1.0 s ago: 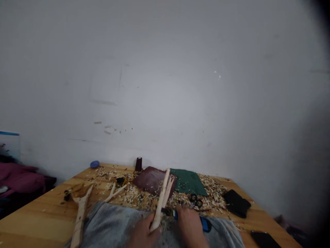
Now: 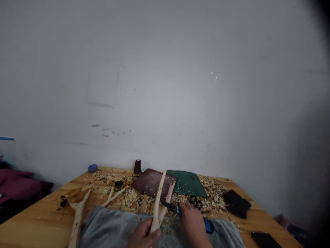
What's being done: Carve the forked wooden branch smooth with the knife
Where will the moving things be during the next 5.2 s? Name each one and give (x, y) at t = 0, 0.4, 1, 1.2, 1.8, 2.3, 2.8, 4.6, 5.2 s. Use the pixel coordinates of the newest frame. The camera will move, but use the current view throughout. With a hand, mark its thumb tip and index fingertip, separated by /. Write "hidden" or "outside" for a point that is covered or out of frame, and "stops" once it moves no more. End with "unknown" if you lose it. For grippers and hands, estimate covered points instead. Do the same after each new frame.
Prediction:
pale forked wooden branch: (157, 218) (157, 220) (158, 219) (158, 218) (157, 222) (157, 223) (156, 223) (158, 225) (159, 227)
blue and black utility knife: (181, 212) (182, 212) (189, 207) (183, 211) (183, 212) (191, 206) (190, 207) (175, 221) (177, 218)
right hand: (189, 211)/(182, 209) (189, 211)/(183, 209) (194, 208)/(187, 204) (190, 211)/(183, 208) (189, 211)/(183, 209) (194, 208)/(189, 205) (194, 209)/(188, 205) (179, 219)/(173, 214) (181, 216)/(174, 212)

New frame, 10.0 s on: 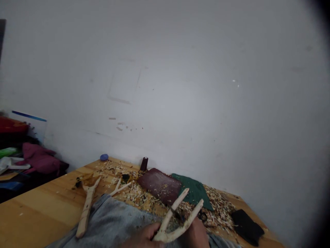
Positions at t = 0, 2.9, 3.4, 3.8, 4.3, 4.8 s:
pale forked wooden branch: hidden hidden (155, 217) (146, 201) (150, 208) (151, 210)
blue and black utility knife: (180, 218) (182, 223) (187, 213) (182, 246) (184, 222) (188, 212)
right hand: (182, 224)/(177, 219) (183, 221)/(179, 218) (181, 214)/(183, 211) (175, 239)/outside (182, 231)/(184, 231) (183, 215)/(186, 216)

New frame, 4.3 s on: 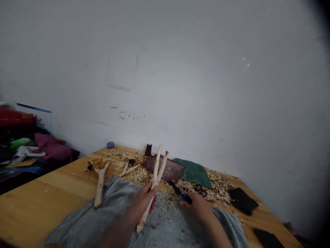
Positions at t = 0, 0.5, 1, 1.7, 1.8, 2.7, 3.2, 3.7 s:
pale forked wooden branch: (155, 186) (156, 188) (159, 192) (159, 190) (159, 191) (160, 192) stops
blue and black utility knife: (186, 197) (189, 189) (178, 196) (211, 182) (190, 185) (185, 191) (176, 200) (173, 200)
left hand: (158, 185)/(156, 191) (160, 189)/(157, 196) (164, 197)/(159, 203) stops
right hand: (184, 204)/(186, 204) (185, 191)/(188, 192) (178, 198)/(179, 198) (207, 182)/(205, 182) (190, 185)/(189, 185) (185, 195)/(184, 194) (176, 203)/(176, 202) (176, 204)/(175, 202)

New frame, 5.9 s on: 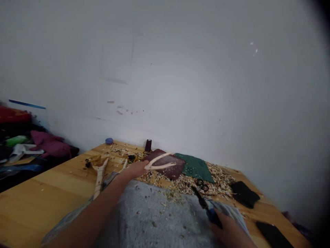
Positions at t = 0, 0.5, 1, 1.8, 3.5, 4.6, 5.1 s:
blue and black utility knife: (209, 210) hidden hidden (210, 144) (217, 162) (194, 162) (204, 192)
gray towel: (156, 218) (159, 209) (162, 200) (170, 158) (172, 166) (166, 220) (161, 216)

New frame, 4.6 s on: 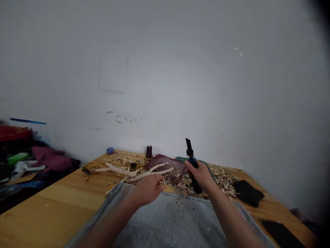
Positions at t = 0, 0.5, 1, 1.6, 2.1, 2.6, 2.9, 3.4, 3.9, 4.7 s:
pale forked wooden branch: (150, 174) (150, 174) (151, 174) (155, 174) (155, 196) (153, 195) (152, 195) (152, 198) (154, 195) (148, 190)
blue and black utility knife: (193, 164) (207, 194) (194, 188) (189, 184) (183, 184) (171, 191) (172, 188) (174, 189) (176, 189) (169, 196)
left hand: (161, 188)/(162, 186) (154, 197)/(155, 199) unknown
right hand: (186, 163)/(188, 171) (206, 179)/(205, 185) (195, 173)/(193, 176) (186, 175)/(182, 179) (182, 185)/(180, 180) (170, 192)/(171, 193) (172, 191)/(172, 192) (171, 189)/(174, 192) (173, 189)/(172, 187) (164, 194)/(167, 198)

